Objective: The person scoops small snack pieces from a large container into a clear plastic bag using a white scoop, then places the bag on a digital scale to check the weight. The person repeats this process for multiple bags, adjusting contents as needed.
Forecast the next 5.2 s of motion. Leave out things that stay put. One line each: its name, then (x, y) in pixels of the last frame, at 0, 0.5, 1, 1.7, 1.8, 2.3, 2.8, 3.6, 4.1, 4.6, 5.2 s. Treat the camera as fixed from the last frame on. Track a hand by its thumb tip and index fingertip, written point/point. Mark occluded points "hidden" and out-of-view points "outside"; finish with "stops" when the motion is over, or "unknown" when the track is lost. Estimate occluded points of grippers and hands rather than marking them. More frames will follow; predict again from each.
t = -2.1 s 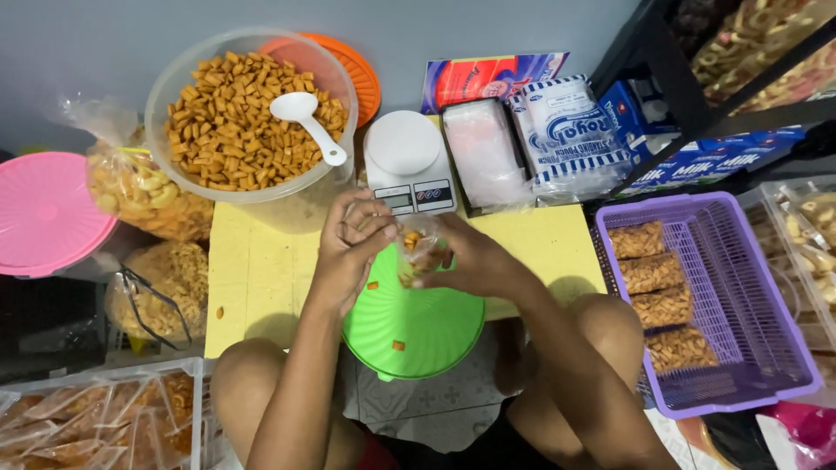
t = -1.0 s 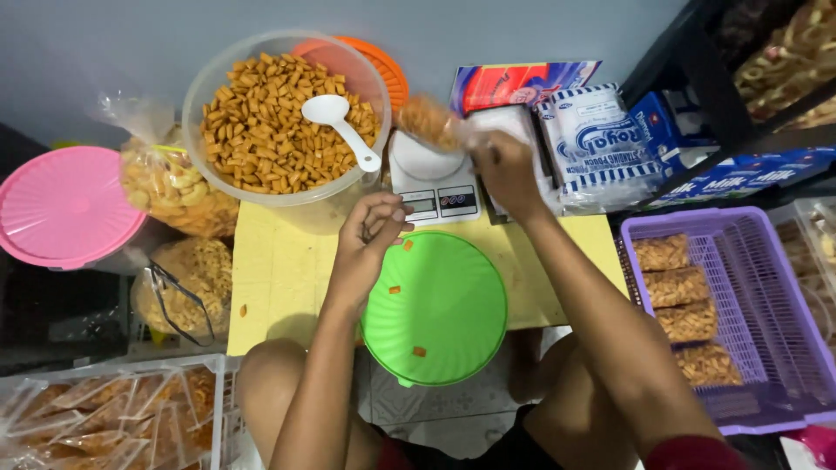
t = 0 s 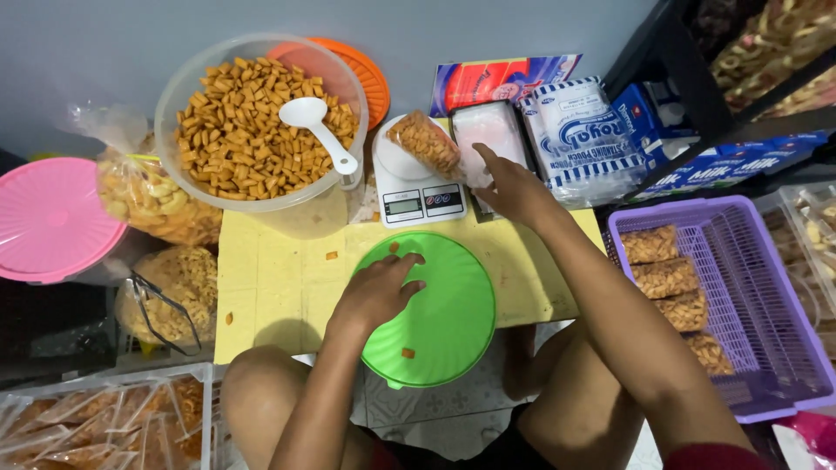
left hand: (418, 283)/(425, 264) (416, 283)/(422, 261) (417, 283)/(424, 261) (411, 262)/(413, 239) (411, 262)/(412, 240) (407, 262)/(408, 239) (398, 254)/(397, 234) (404, 260)/(404, 239) (440, 271)/(436, 239) (462, 247)/(443, 226) (482, 240)/(450, 220)
right hand: (478, 193)/(476, 148) (480, 206)/(471, 153) (480, 204)/(474, 151) (435, 232)/(433, 200) (434, 242)/(435, 203) (427, 242)/(428, 206) (459, 201)/(451, 172) (472, 202)/(481, 161) (465, 204)/(464, 169) (469, 189)/(465, 173) (470, 185)/(466, 172)

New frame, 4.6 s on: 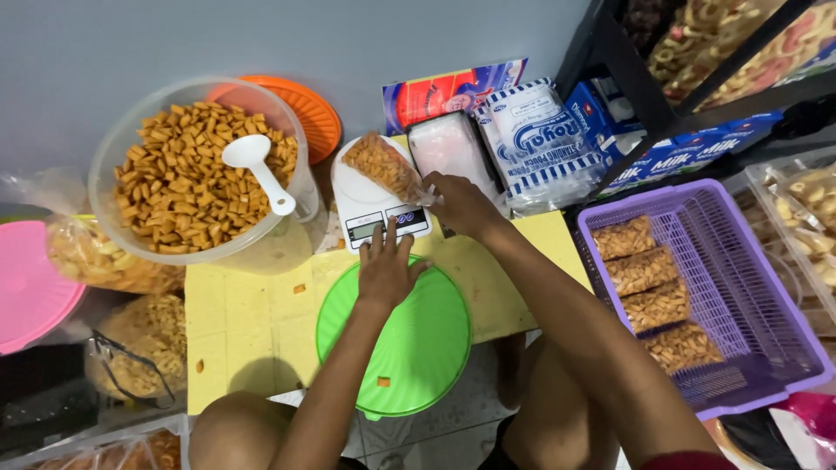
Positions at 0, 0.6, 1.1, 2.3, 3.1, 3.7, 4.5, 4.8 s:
small clear plastic bag of snack pieces: (385, 167) (383, 166) (383, 167) (381, 168) (381, 168) (389, 163) (454, 160) (463, 168)
left hand: (430, 265)/(410, 244) (450, 254)/(417, 237) (432, 264)/(409, 242) (430, 315)/(429, 300) (430, 315)/(429, 302) (430, 318)/(429, 305) (438, 318)/(436, 306) (440, 317)/(436, 305)
right hand: (428, 206)/(423, 190) (427, 203)/(423, 189) (426, 204)/(425, 194) (416, 267)/(414, 219) (405, 230)/(417, 226) (441, 187)/(440, 188) (481, 138)/(468, 137) (490, 136)/(477, 139)

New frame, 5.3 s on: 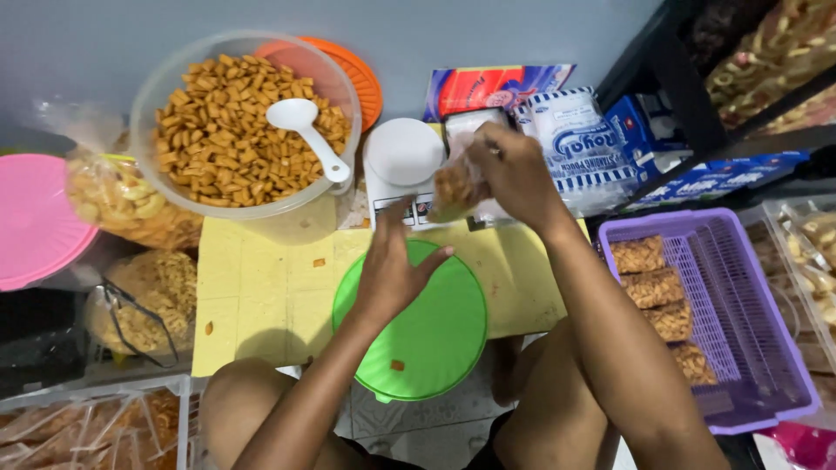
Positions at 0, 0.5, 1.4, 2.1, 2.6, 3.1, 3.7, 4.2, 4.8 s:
small clear plastic bag of snack pieces: (457, 183) (430, 247) (418, 235) (422, 233) (392, 233) (406, 244) (407, 245) (411, 245) (403, 233)
left hand: (453, 251)/(410, 197) (448, 277)/(430, 219) (381, 222)/(381, 226) (397, 230)/(384, 210) (364, 217)/(348, 202) (387, 227)/(374, 201) (389, 232)/(376, 204) (380, 220)/(365, 193) (415, 259)/(370, 189)
right hand: (476, 142)/(472, 160) (441, 223)/(439, 237) (435, 214)/(431, 227) (440, 190)/(433, 204) (403, 229)/(409, 214) (428, 207)/(419, 208) (418, 215)/(415, 206) (426, 234)/(413, 204) (430, 225)/(421, 174)

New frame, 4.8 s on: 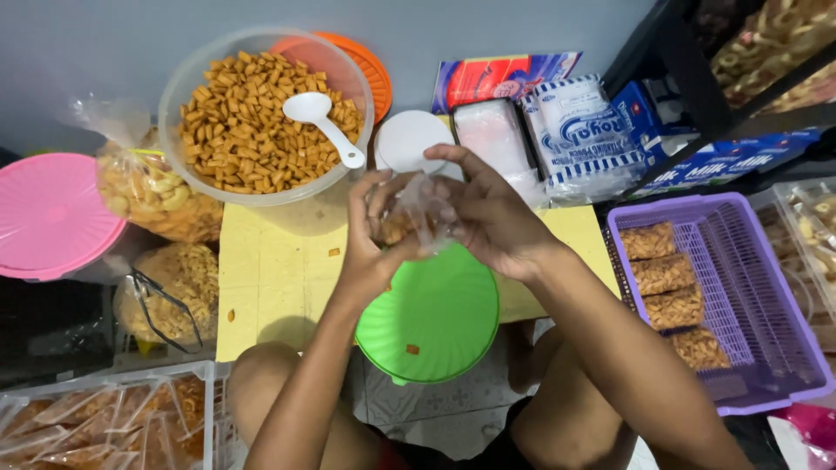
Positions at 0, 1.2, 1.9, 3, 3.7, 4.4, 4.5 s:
small clear plastic bag of snack pieces: (415, 217) (451, 229) (457, 234) (422, 229) (427, 233) stops
white plastic scoop: (323, 123) (323, 123) (339, 85) (368, 95) (494, 182) (500, 179) (499, 178)
left hand: (428, 238)/(384, 171) (475, 239)/(444, 186) (448, 240)/(454, 238) (422, 209)/(408, 209) (420, 216)/(406, 211) (428, 220)/(418, 221) (428, 221)/(417, 221)
right hand: (441, 203)/(432, 156) (293, 141)/(337, 147) (322, 101)/(357, 88) (415, 103)/(423, 125) (545, 160)/(607, 173) (526, 137)/(547, 150) (525, 135)/(559, 145)

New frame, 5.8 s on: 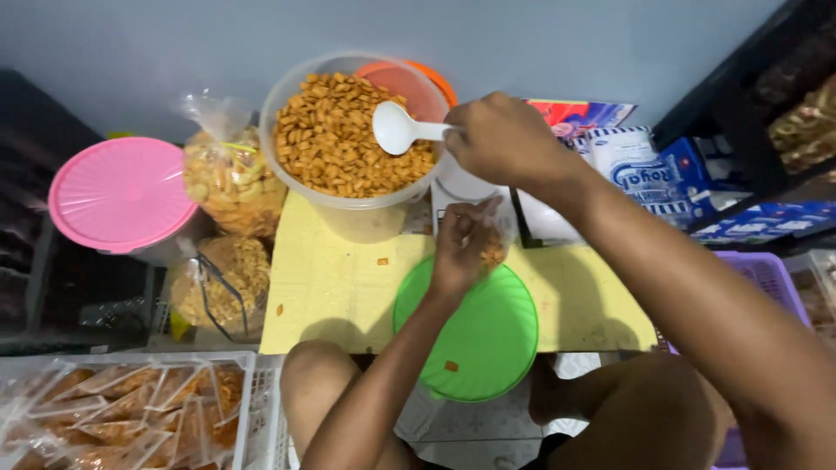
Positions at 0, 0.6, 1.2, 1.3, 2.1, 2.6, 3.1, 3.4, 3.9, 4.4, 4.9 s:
white plastic scoop: (418, 131) (419, 150) (436, 150) (440, 153) (481, 154) (550, 208) (551, 192) (554, 188) (549, 200) (550, 204) (552, 184)
right hand: (450, 136)/(451, 132) (454, 158)/(445, 162) (480, 163)/(471, 155) (481, 166)/(470, 159) (554, 173)/(537, 163) (624, 212)/(608, 212) (602, 183)/(629, 163) (606, 177)/(637, 149) (585, 206)/(601, 185) (590, 218)/(597, 199) (598, 195)/(626, 175)

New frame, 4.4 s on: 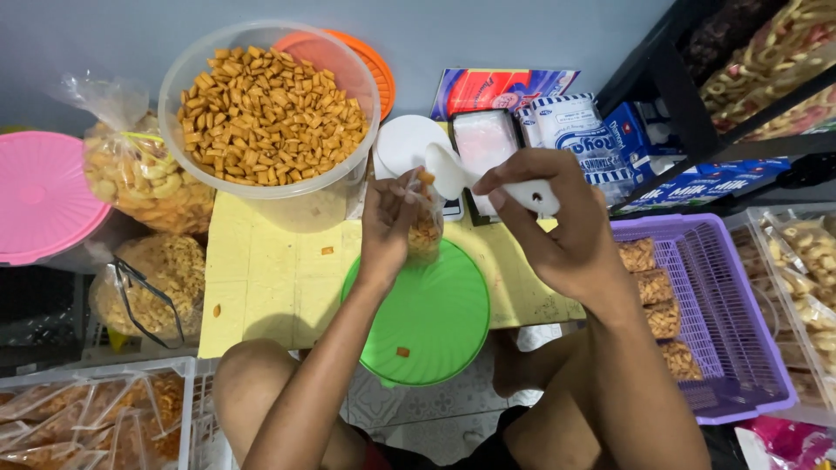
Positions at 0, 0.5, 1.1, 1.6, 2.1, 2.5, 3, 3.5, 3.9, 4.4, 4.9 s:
small clear plastic bag of snack pieces: (423, 226) (423, 225) (424, 223) (430, 234) (432, 231) (430, 230) (418, 234) (419, 241) (427, 247) (430, 238) (414, 224)
white plastic scoop: (477, 181) (476, 161) (334, 113) stops
left hand: (415, 195)/(405, 193) (412, 197)/(402, 195) (414, 197)/(406, 193) (428, 206)/(416, 205) (423, 202)/(412, 200) (418, 203)/(406, 202) (400, 194)/(387, 192) (396, 203)/(399, 213) (409, 209)/(409, 226) (423, 216)/(426, 227) (382, 193)/(392, 211)
right hand: (497, 196)/(502, 175) (504, 171)/(529, 147) (430, 155)/(435, 106) (443, 230)/(441, 197) (461, 218)/(462, 195) (448, 260)/(440, 194) (438, 226)/(442, 221) (434, 236)/(441, 231) (434, 219)/(432, 216) (441, 205)/(437, 204) (431, 203)/(432, 192)

